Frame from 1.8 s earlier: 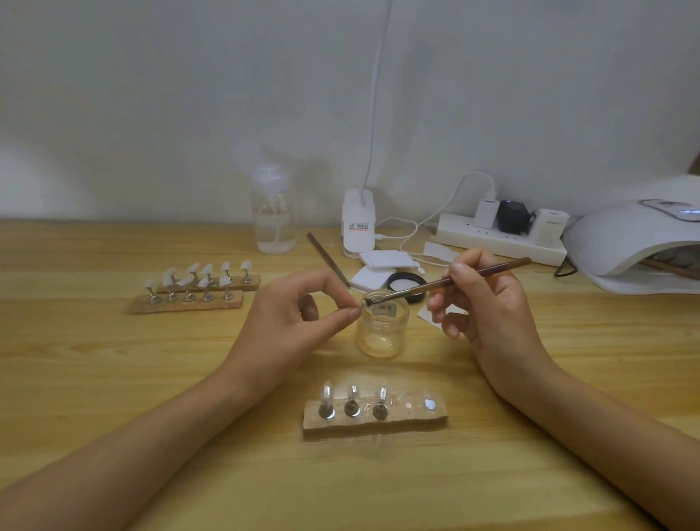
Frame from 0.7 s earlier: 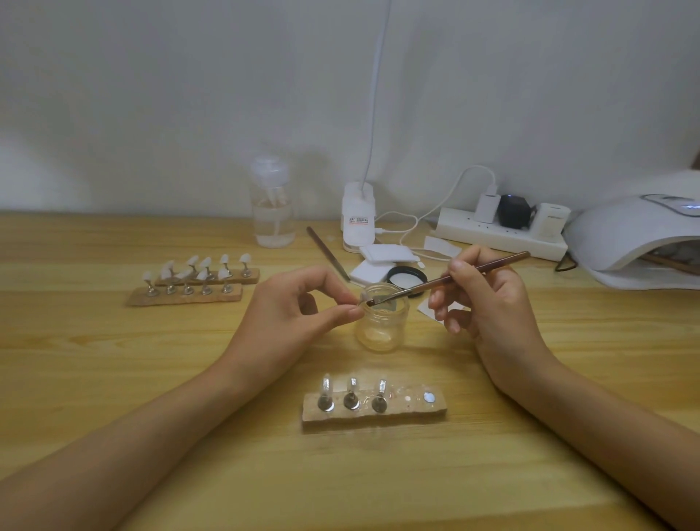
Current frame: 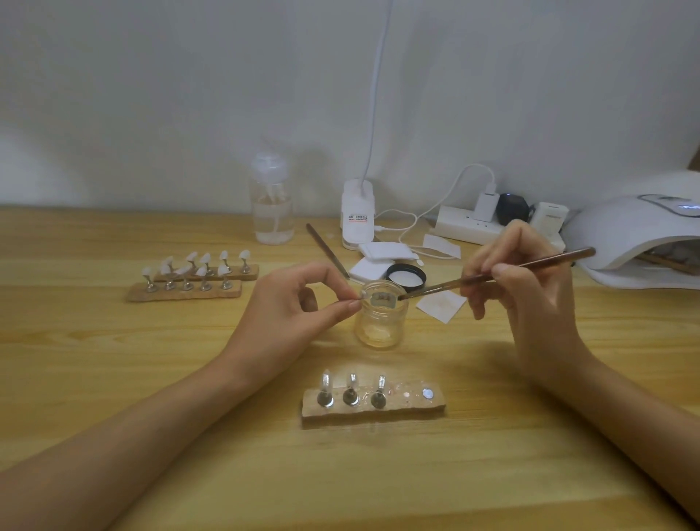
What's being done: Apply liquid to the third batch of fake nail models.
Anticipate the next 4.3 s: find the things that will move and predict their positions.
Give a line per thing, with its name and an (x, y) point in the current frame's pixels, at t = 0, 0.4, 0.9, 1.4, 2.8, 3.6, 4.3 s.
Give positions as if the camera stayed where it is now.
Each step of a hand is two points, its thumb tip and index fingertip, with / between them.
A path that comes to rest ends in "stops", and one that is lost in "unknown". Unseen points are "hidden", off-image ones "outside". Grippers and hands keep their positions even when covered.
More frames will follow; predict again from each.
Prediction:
brown nail brush with metal ferrule: (498, 274) (456, 271) (447, 274) (449, 277) (472, 274) (535, 247) (465, 327)
right hand: (486, 262)/(487, 267) (468, 248)/(464, 267) (454, 250)/(460, 272) (453, 251)/(458, 274) (473, 248)/(480, 269) (518, 233)/(517, 237) (505, 345)/(472, 335)

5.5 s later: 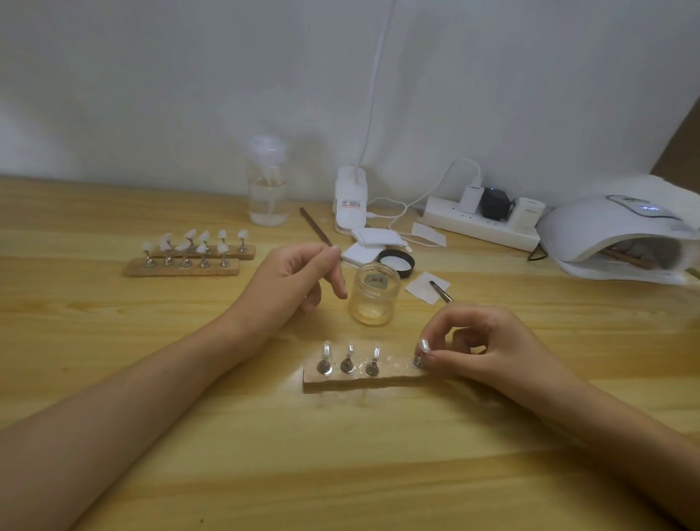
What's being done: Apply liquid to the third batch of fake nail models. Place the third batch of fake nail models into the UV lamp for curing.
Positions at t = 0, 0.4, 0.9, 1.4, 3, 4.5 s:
wooden holder strip with glossy nail tips: (370, 370) (369, 371) (433, 335) (601, 308) (589, 299) (584, 302)
fake nail on metal stand: (421, 355) (420, 358) (488, 331) (646, 312) (630, 300) (624, 303)
wooden holder strip with clear nail tips: (627, 257) (627, 257) (627, 257) (627, 257) outside outside
left hand: (336, 247)/(338, 287) (335, 247)/(337, 287) (339, 239)/(329, 287) (571, 346)/(572, 322) (563, 291)/(554, 280) (562, 292)/(552, 279)
right hand: (417, 364)/(422, 356) (412, 388)/(402, 350) (482, 357)/(474, 330) (634, 328)/(640, 310) outside outside

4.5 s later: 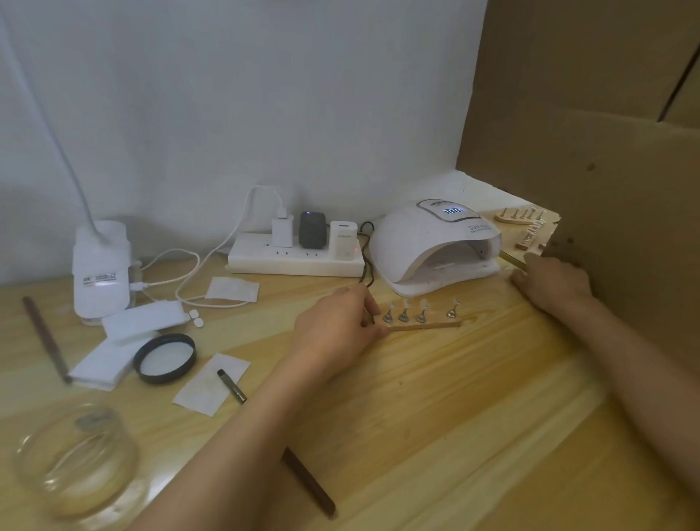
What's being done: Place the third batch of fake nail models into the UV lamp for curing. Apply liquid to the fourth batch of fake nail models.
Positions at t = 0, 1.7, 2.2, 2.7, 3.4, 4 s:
wooden holder strip with glossy nail tips: (416, 322) (449, 262) stops
fake nail on metal stand: (452, 311) (468, 254) (468, 254) (468, 254) (468, 254) hidden
left hand: (389, 323)/(378, 309) (387, 323)/(376, 307) (387, 322)/(377, 306) (386, 323)/(377, 306) outside outside

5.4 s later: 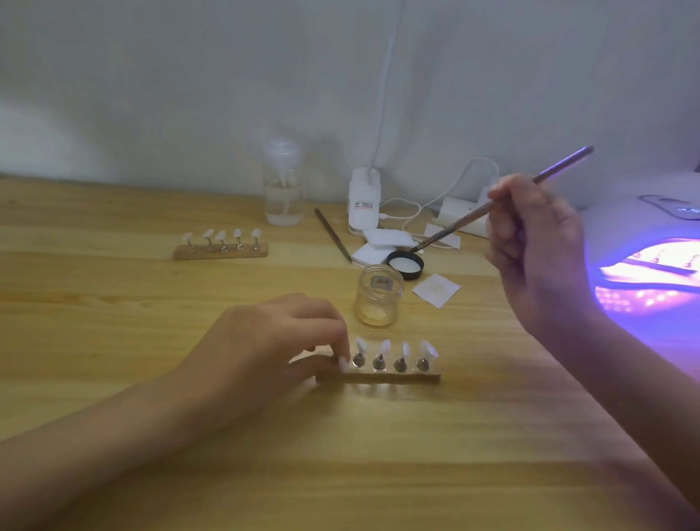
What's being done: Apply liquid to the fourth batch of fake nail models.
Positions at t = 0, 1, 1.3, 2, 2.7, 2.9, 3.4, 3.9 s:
brown nail brush with metal ferrule: (503, 199) (434, 252) (450, 256) (440, 259) (435, 255) (441, 253) stops
fake nail on metal stand: (341, 360) (357, 265) (360, 273) stops
left hand: (343, 367)/(342, 360) (355, 271)/(355, 265) (356, 277)/(351, 274) (354, 280)/(353, 279) (356, 281)/(348, 280) stops
right hand: (502, 181)/(495, 195) (435, 248)/(432, 250) (452, 247)/(449, 250) (440, 245)/(444, 252) (439, 242)/(440, 252) stops

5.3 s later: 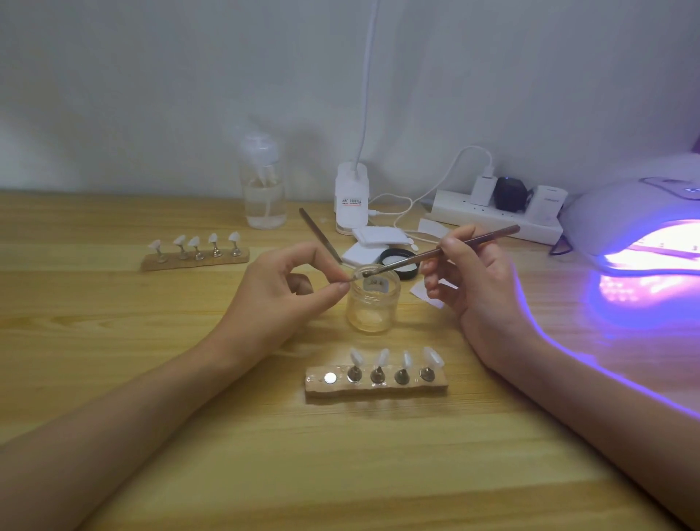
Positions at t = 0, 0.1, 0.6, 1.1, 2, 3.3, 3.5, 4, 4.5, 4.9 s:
fake nail on metal stand: (353, 278) (353, 278) (354, 277) (354, 278) (353, 280) (352, 278) (353, 277) (355, 276) (352, 274) (321, 240)
left hand: (348, 288)/(338, 289) (353, 288)/(339, 288) (344, 282)/(338, 284) (345, 283)/(339, 284) (348, 283)/(341, 284) (345, 287)/(337, 287) (345, 287)/(337, 287) (345, 287)/(337, 287) (347, 286)/(338, 286) (330, 245)/(321, 243)

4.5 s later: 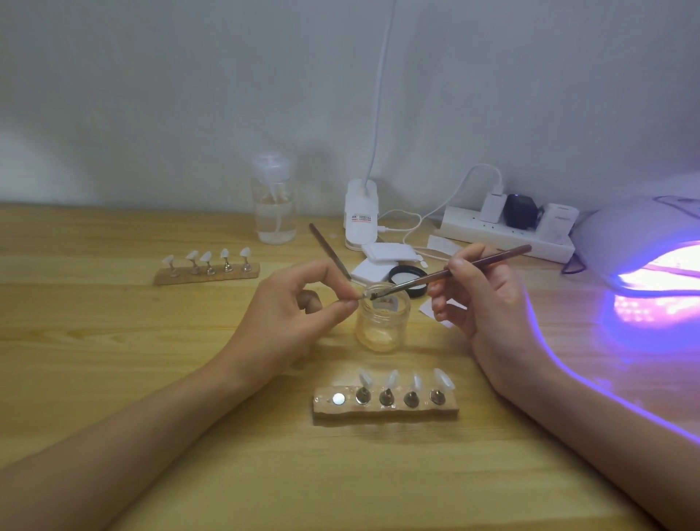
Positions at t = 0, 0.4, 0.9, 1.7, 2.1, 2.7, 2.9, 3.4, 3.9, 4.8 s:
brown nail brush with metal ferrule: (451, 273) (459, 271) (459, 271) (458, 272) (460, 271) (434, 274) (430, 278) (452, 276) (456, 274) (454, 267)
fake nail on metal stand: (363, 296) (334, 265) (332, 393) stops
fake nail on metal stand: (363, 390) (363, 390) (363, 390) (363, 390) (356, 389) (350, 393) (359, 404) (336, 280) (360, 295) (365, 301)
left hand: (357, 305)/(348, 304) (341, 265)/(333, 263) (350, 402)/(351, 390) (364, 404)/(366, 381) (353, 400)/(366, 377) (361, 403)/(357, 398) (350, 409)/(353, 410) (353, 282)/(337, 276) (356, 302)/(351, 299) (359, 309)/(351, 309)
right hand: (449, 257)/(450, 266) (460, 256)/(462, 262) (460, 256)/(461, 262) (457, 258)/(459, 263) (461, 259)/(463, 263) (422, 262)/(423, 276) (418, 270)/(422, 282) (454, 257)/(454, 266) (462, 258)/(462, 263) (451, 251)/(458, 267)

